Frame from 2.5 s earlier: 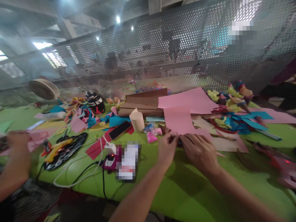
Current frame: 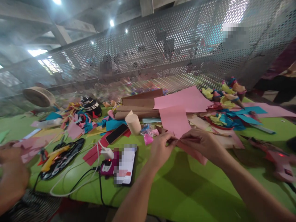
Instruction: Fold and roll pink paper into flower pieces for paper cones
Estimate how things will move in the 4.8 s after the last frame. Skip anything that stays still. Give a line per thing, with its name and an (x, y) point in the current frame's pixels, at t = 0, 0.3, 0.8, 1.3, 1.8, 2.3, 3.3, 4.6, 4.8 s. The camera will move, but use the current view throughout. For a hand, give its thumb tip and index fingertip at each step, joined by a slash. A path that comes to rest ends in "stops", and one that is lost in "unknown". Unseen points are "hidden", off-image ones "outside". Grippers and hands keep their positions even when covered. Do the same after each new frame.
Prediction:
folded pink paper square: (191, 149) (187, 143) (187, 145) (185, 145) (184, 148) (184, 143) (184, 141) (189, 148) (190, 149)
left hand: (177, 140)/(180, 142) (173, 138)/(175, 140) (174, 140)/(177, 141) (176, 140)/(178, 142) (178, 139)/(180, 142) (175, 136)/(173, 133) (176, 136)/(172, 134) (178, 140)/(180, 140) (178, 141)/(180, 141)
right hand: (181, 139)/(181, 140) (184, 136)/(186, 139) (183, 139)/(184, 141) (182, 138)/(182, 139) (181, 139)/(181, 140) (187, 131)/(184, 129) (186, 135)/(183, 131) (188, 137)/(188, 134) (188, 137)/(188, 135)

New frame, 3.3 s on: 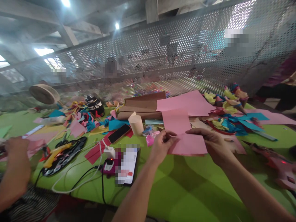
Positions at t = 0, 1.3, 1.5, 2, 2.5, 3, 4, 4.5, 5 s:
folded pink paper square: (187, 144) (192, 151) (193, 151) (191, 149) (190, 144) (187, 147) (188, 144) (188, 149) (182, 136)
left hand: (179, 138)/(175, 136) (181, 142)/(183, 142) (182, 142)/(184, 143) (178, 138)/(181, 143) (177, 140)/(178, 142) (180, 143)/(181, 145) (174, 136)/(176, 140) (179, 141)/(181, 144) (171, 133)/(171, 137)
right hand: (189, 138)/(186, 134) (191, 139)/(191, 136) (191, 139)/(191, 137) (192, 140)/(191, 136) (195, 137)/(192, 131) (183, 140)/(183, 142) (190, 136)/(190, 137) (183, 140)/(183, 141) (196, 133)/(190, 125)

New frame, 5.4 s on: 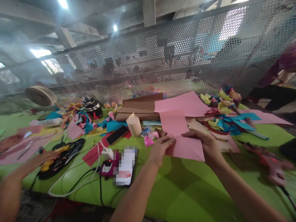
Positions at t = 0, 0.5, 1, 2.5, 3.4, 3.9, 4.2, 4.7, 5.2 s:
folded pink paper square: (185, 147) (182, 145) (178, 143) (178, 143) (180, 148) (182, 151) (174, 144) (172, 141) (173, 141)
left hand: (176, 139)/(175, 142) (175, 138)/(175, 141) (169, 135)/(172, 136) (172, 140)/(178, 136) (177, 140)/(178, 140) (178, 140)/(176, 140) (169, 135)/(167, 136) stops
right hand: (187, 140)/(183, 138) (182, 144)/(177, 137) (181, 141)/(173, 137) (179, 141)/(177, 141) (179, 140)/(180, 143) (178, 140)/(178, 142) (185, 135)/(182, 139) (183, 136)/(181, 135) (182, 136)/(183, 138)

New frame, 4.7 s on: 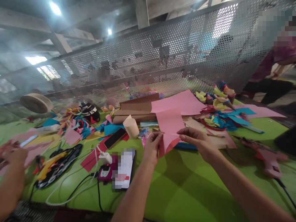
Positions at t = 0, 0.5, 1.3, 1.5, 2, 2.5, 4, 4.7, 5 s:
folded pink paper square: (168, 141) (170, 141) (171, 142) (171, 143) (170, 142) (170, 142) (174, 146) (174, 142) (171, 145)
left hand: (163, 134)/(161, 136) (164, 133)/(162, 135) (164, 134)/(163, 136) (164, 135)/(164, 136) (165, 133)/(163, 135) (170, 137)/(164, 135) (172, 149)/(172, 149) (170, 138)/(170, 140) (169, 140)/(171, 142)
right hand: (179, 136)/(178, 134) (178, 135)/(179, 137) (178, 136)/(179, 139) (177, 137)/(178, 143) (175, 138)/(179, 141) (176, 137)/(180, 136) (173, 142)/(173, 143) (177, 136)/(180, 138) (173, 141)/(173, 140)

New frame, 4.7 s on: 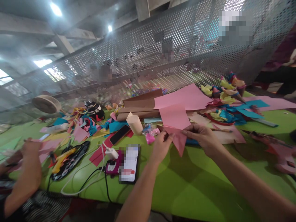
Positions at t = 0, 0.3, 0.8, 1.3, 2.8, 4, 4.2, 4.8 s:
folded pink paper square: (178, 138) (175, 140) (182, 145) (180, 141) (173, 139) (175, 134) stops
left hand: (174, 133)/(174, 135) (172, 136)/(174, 138) (178, 140)/(180, 143) (176, 137)/(177, 143) (172, 136)/(171, 134) (176, 135)/(171, 126) (177, 134)/(175, 133) (175, 138)/(172, 142)
right hand: (181, 131)/(184, 134) (177, 136)/(177, 135) (179, 132)/(181, 136) (181, 130)/(182, 135) (181, 135)/(179, 133) (180, 130)/(186, 139) (180, 131)/(186, 140) (179, 133)/(181, 137)

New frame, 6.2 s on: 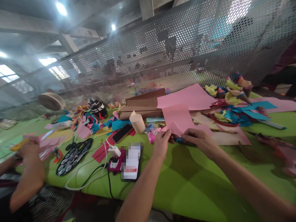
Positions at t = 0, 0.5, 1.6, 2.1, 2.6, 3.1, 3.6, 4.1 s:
folded pink paper square: (174, 129) (173, 133) (186, 140) (186, 138) (179, 138) (179, 137) (177, 136) (164, 138)
left hand: (172, 129)/(177, 136) (170, 129)/(173, 136) (184, 141)/(185, 146) (181, 138)/(182, 145) (171, 129)/(170, 135) (172, 129)/(171, 133) (178, 134)/(176, 135) (164, 134)/(163, 124)
right hand: (180, 136)/(184, 141) (176, 142)/(184, 148) (187, 129)/(191, 134) (185, 130)/(191, 136) (184, 134)/(190, 141) (183, 133)/(188, 140) (182, 133)/(184, 139) (199, 125)/(197, 124)

